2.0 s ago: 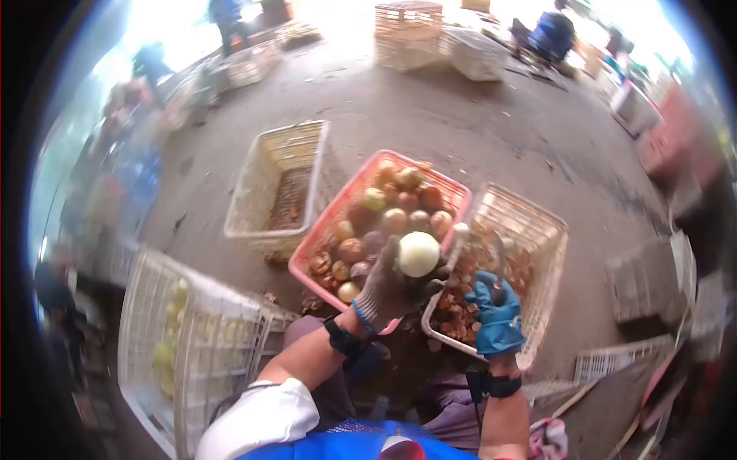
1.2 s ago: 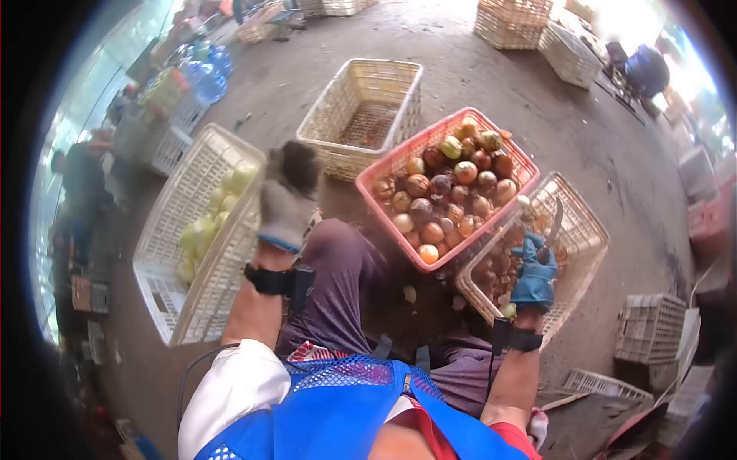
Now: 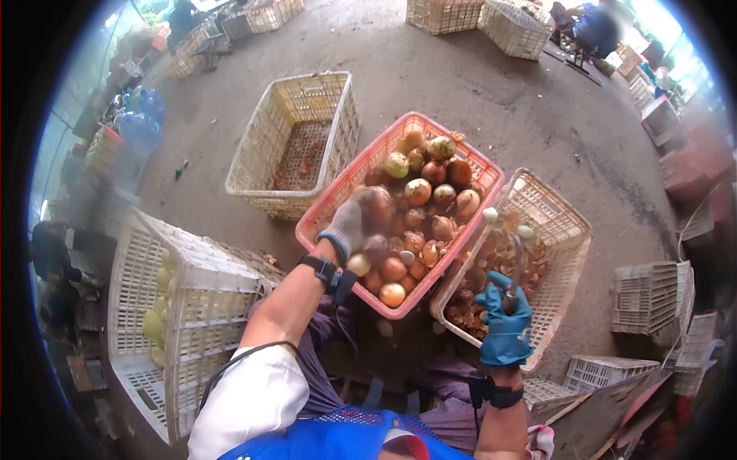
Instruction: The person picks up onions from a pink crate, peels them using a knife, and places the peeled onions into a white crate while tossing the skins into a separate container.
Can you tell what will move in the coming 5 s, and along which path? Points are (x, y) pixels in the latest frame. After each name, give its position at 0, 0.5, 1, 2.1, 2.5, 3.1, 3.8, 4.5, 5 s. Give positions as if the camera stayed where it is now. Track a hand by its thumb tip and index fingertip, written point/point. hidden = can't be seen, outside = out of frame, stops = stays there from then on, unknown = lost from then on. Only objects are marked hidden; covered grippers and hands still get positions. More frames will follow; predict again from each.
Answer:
curved knife: (517, 264) (485, 283) (490, 285) (485, 292) (484, 293) (481, 293) (487, 288) (479, 289) (587, 296)
yellow onion: (375, 205) (458, 248) (466, 251) (464, 257) (461, 269) (460, 274) (464, 269) (483, 279) (459, 265)
left hand: (371, 189)/(383, 193) (440, 242)/(457, 233) (457, 244)/(475, 234) (474, 271)/(476, 234) (475, 302)/(478, 251) (467, 281)/(472, 254) (475, 276)/(478, 246) (454, 262)/(487, 291) (453, 257)/(472, 254)
right hand: (491, 288)/(494, 276) (486, 306)/(492, 283) (496, 306)/(496, 289) (500, 312)/(497, 303) (503, 313)/(506, 303) (483, 317)/(480, 306) (470, 315)/(462, 308) (495, 299)/(504, 281) (536, 291)/(538, 283)

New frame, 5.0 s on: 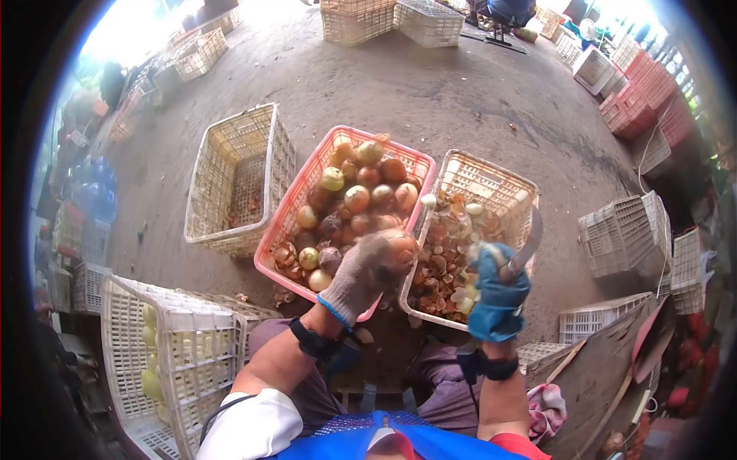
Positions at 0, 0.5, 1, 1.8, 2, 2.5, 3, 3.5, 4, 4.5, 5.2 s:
curved knife: (530, 244) (465, 259) (418, 273) (431, 284) (420, 284) (429, 278) (477, 255) (431, 261) (422, 257) (431, 255) (472, 241)
yellow onion: (395, 250) (412, 264) (411, 266) (421, 273) (426, 276) (429, 280) (412, 257) (395, 241) (383, 230) (395, 229) (409, 245)
left hand: (384, 243)/(405, 236) (420, 285)/(411, 237) (422, 295)/(413, 238) (430, 301)/(422, 244) (435, 305)/(424, 242) (436, 311)/(422, 234) (424, 290)/(406, 216) (416, 273)/(392, 214) (400, 261)/(383, 205) (421, 251)/(386, 204) (421, 269)/(411, 222)
right hand: (475, 253)/(477, 246) (447, 278)/(449, 260) (447, 283)/(442, 260) (463, 296)/(458, 271) (455, 297)/(449, 272) (462, 294)/(459, 264) (462, 279)/(458, 275) (424, 295)/(417, 290) (438, 277)/(435, 264) (446, 276)/(447, 263) (444, 268)/(448, 247)

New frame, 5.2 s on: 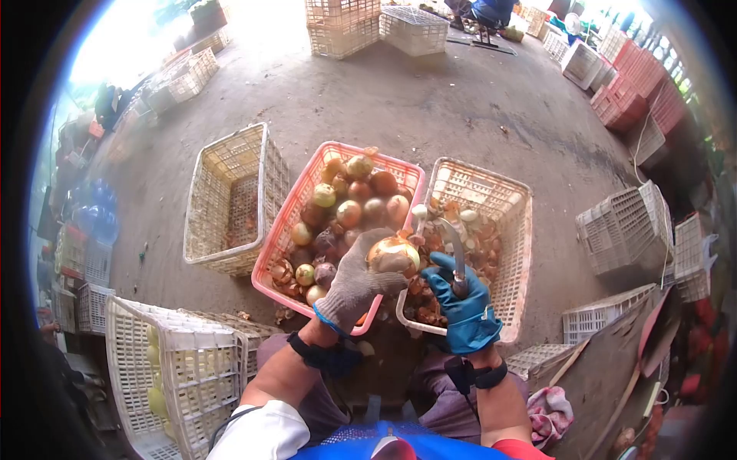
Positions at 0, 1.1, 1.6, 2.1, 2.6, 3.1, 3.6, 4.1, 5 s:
curved knife: (457, 251) (440, 280) (410, 275) (426, 277) (446, 277) (477, 253) (479, 253) (464, 256) (474, 258)
yellow onion: (394, 259) (385, 253) (376, 246) (385, 247) (405, 247) (429, 262) (426, 271) (432, 272) (427, 282)
left hand: (406, 282)/(395, 235) (398, 266)/(391, 235) (374, 253)/(378, 229) (399, 266)/(376, 224) (412, 258)/(401, 229) (439, 272)/(427, 246) (431, 279)/(428, 253) (438, 283)/(428, 256) (432, 292)/(426, 266)
right hand: (430, 280)/(434, 259) (435, 283)/(438, 264) (427, 292)/(426, 263) (432, 289)/(434, 266) (443, 287)/(444, 273) (455, 280)/(458, 266) (460, 277)/(457, 272) (446, 284)/(457, 256) (459, 288)/(455, 277)

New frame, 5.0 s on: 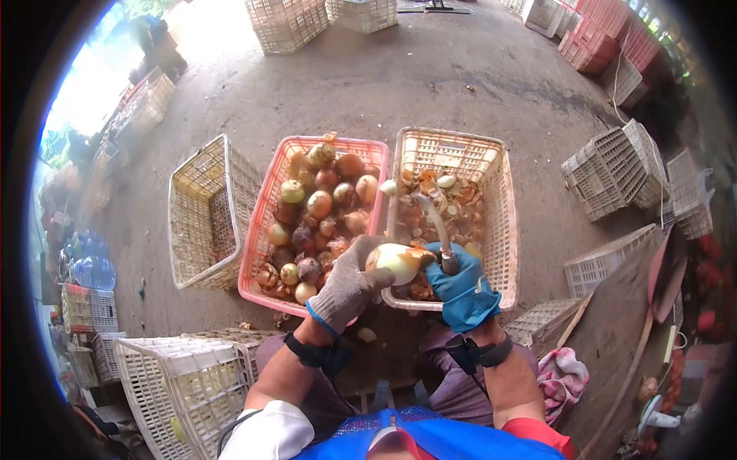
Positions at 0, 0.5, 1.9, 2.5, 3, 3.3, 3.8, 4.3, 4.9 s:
curved knife: (440, 228) (448, 232) (426, 218) (381, 236) (401, 226) (425, 216) (455, 215) (474, 206) (448, 236)
yellow onion: (393, 263) (373, 238) (358, 229) (342, 215) (355, 219) (361, 228) (399, 256) (388, 254) (377, 261)
left hand: (397, 274)/(391, 246) (337, 239)/(377, 229) (337, 234)/(365, 209) (309, 232)/(364, 210) (333, 233)/(363, 202) (331, 238)/(366, 214) (374, 259)/(400, 236) (381, 256)/(389, 229) (392, 274)/(377, 215)
right hand: (429, 263)/(424, 252) (428, 250)/(437, 227) (406, 254)/(406, 239) (398, 260)/(404, 231) (391, 262)/(391, 247) (401, 258)/(399, 247) (426, 242)/(423, 230) (440, 229)/(440, 225) (440, 240)/(443, 225)

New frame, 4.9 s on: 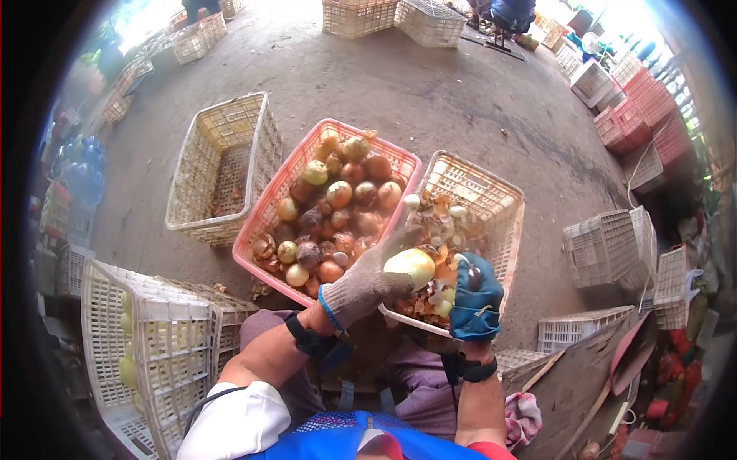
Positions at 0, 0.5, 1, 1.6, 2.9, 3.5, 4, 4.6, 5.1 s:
curved knife: (469, 264) (423, 278) (425, 274) (451, 281) (483, 266) (427, 269) (428, 261) (466, 245) (480, 274)
yellow onion: (409, 269) (392, 253) (391, 251) (411, 274) (410, 267) (390, 244) (392, 243) (397, 253) (427, 274)
left hand: (426, 285)/(417, 226) (415, 277)/(387, 213) (410, 274)/(383, 208) (421, 297)/(410, 227) (413, 265)/(420, 240) (410, 259)/(382, 204) (413, 262)/(381, 198) (417, 274)/(389, 202) (435, 294)/(425, 228)
right hand: (461, 266)/(467, 253) (451, 291)/(438, 260) (440, 288)/(439, 270) (435, 280)/(440, 273) (472, 270)/(480, 249) (449, 291)/(443, 262) (416, 289)/(413, 282) (434, 273)/(443, 255) (463, 273)/(466, 268)

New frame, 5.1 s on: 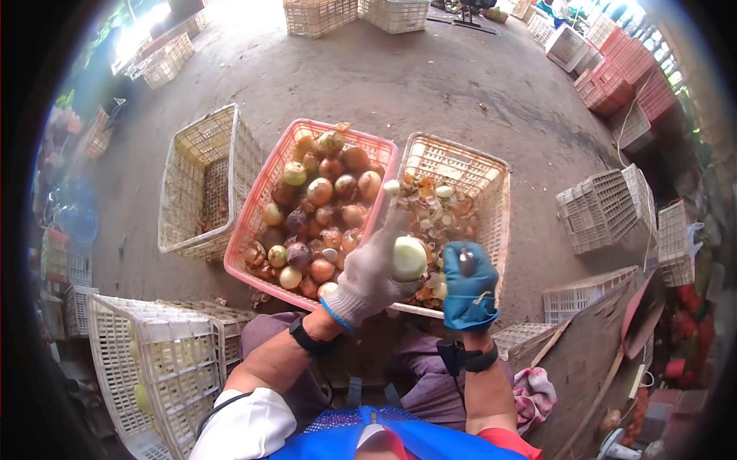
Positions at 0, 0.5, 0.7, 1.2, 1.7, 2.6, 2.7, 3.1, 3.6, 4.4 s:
curved knife: (464, 251) (476, 224) (470, 211) (454, 207) (470, 210) (438, 226) (427, 228) (437, 223) (412, 255) (394, 267)
yellow onion: (407, 258) (367, 233) (243, 224) (109, 382) hidden hidden hidden hidden hidden hidden
purple onion: (297, 254) (297, 254) (297, 254) (297, 254) (297, 254) (336, 224) (351, 234) (382, 242) (363, 237) (378, 260)
left hand: (419, 278)/(398, 211) (330, 213)/(389, 223) (203, 224)/(259, 191) unknown
right hand: (446, 252)/(448, 247) (447, 249)/(445, 249) (440, 235)/(435, 235) (425, 240)/(422, 236) (436, 239)/(433, 233) (415, 253)/(417, 240) (404, 259)/(409, 240) (405, 257)/(407, 240) (414, 264)/(411, 245) (420, 274)/(417, 249)

